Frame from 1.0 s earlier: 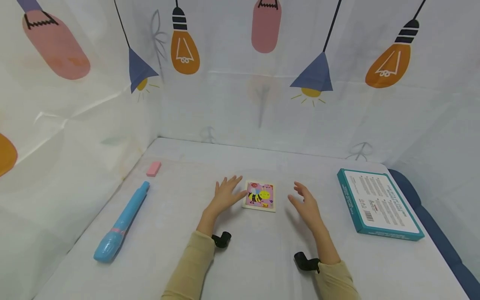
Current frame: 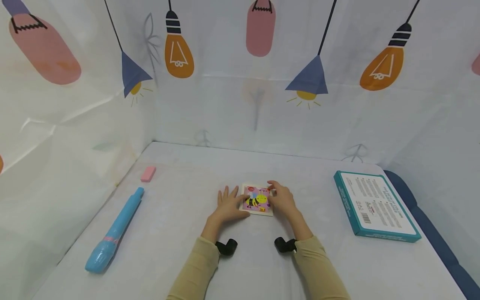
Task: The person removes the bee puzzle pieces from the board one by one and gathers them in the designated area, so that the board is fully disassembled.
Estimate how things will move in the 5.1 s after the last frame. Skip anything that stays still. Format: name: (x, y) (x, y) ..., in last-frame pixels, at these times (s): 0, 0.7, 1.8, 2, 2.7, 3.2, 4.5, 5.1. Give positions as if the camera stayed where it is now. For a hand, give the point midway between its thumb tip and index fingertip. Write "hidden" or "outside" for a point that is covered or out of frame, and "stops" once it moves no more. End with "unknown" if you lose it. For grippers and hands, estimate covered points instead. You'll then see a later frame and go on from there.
pink corner puzzle piece with yellow tab: (265, 192) (267, 188) (275, 186) (282, 186) (312, 190) (321, 197) stops
left hand: (250, 207) (250, 207) (258, 201) unknown
right hand: (270, 191) (268, 188) (274, 187) (283, 187) (317, 189) (327, 197) (297, 186) (274, 188)

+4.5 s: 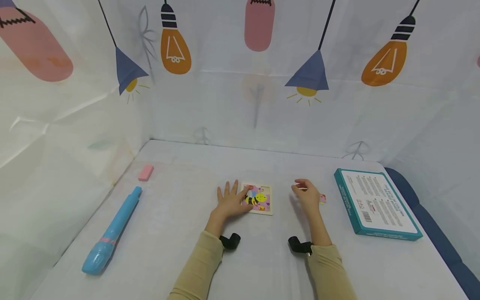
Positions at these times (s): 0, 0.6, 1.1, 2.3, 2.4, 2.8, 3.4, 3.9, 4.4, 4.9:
pink edge puzzle piece with wing tip: (257, 189) (257, 189) (257, 189) (260, 184) (262, 183) (279, 185) (298, 188) (310, 193) stops
right hand: (296, 185) (273, 187) (263, 189) (266, 186) (268, 185) (285, 185) (306, 190) (319, 193) (322, 195) (317, 187)

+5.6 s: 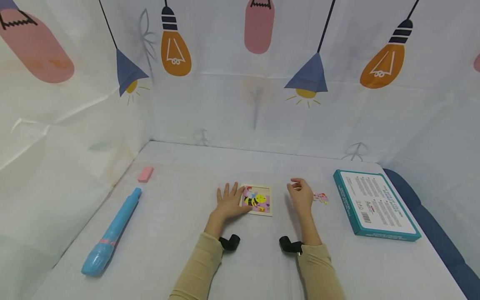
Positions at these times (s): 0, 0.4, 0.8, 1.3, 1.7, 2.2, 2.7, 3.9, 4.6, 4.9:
pink corner puzzle piece with red mark: (249, 190) (249, 190) (249, 190) (249, 190) (250, 189) (252, 189) (268, 184) (301, 192) stops
right hand: (292, 184) (276, 184) (257, 191) (251, 195) (251, 194) (250, 189) (267, 183) (306, 193) (309, 194) (306, 192)

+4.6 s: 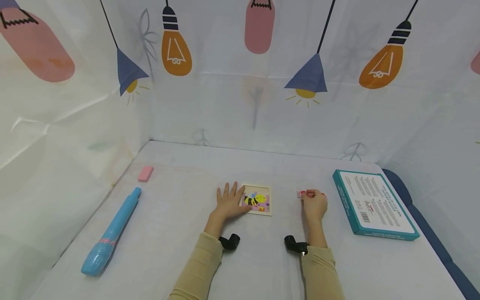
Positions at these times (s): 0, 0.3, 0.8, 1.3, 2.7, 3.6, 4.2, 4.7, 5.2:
puzzle piece with yellow bee face: (263, 199) (263, 199) (263, 199) (263, 199) (273, 194) (307, 198) (321, 204) stops
right hand: (309, 194) (305, 191) (288, 191) (268, 196) (276, 195) (315, 198) (330, 205) (335, 207) (333, 204)

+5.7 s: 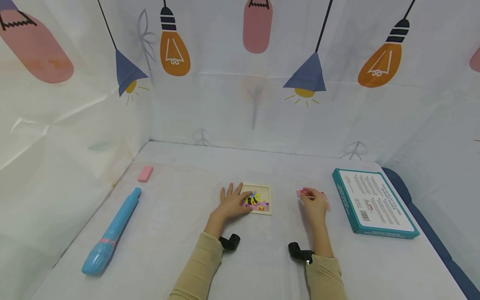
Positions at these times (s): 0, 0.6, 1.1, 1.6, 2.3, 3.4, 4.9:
puzzle piece with striped bee body: (255, 198) (255, 198) (255, 198) (255, 197) (260, 192) (304, 198) hidden
right hand: (306, 193) (278, 191) (263, 193) (256, 197) (259, 193) (309, 199) (297, 192)

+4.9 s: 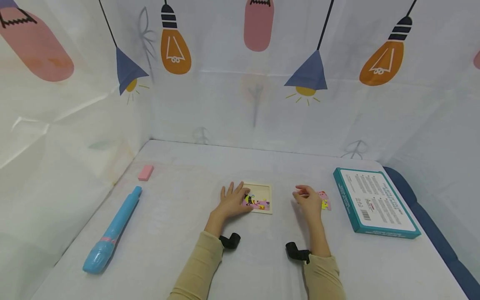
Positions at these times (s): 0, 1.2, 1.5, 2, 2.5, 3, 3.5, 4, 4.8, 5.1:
puzzle piece with bee tail: (248, 198) (248, 198) (248, 198) (249, 196) (252, 191) (276, 189) (295, 199) (304, 200) hidden hidden
right hand: (298, 191) (258, 191) (251, 194) (250, 197) (256, 191) (281, 189) (300, 197) (309, 202) (295, 197) (286, 197)

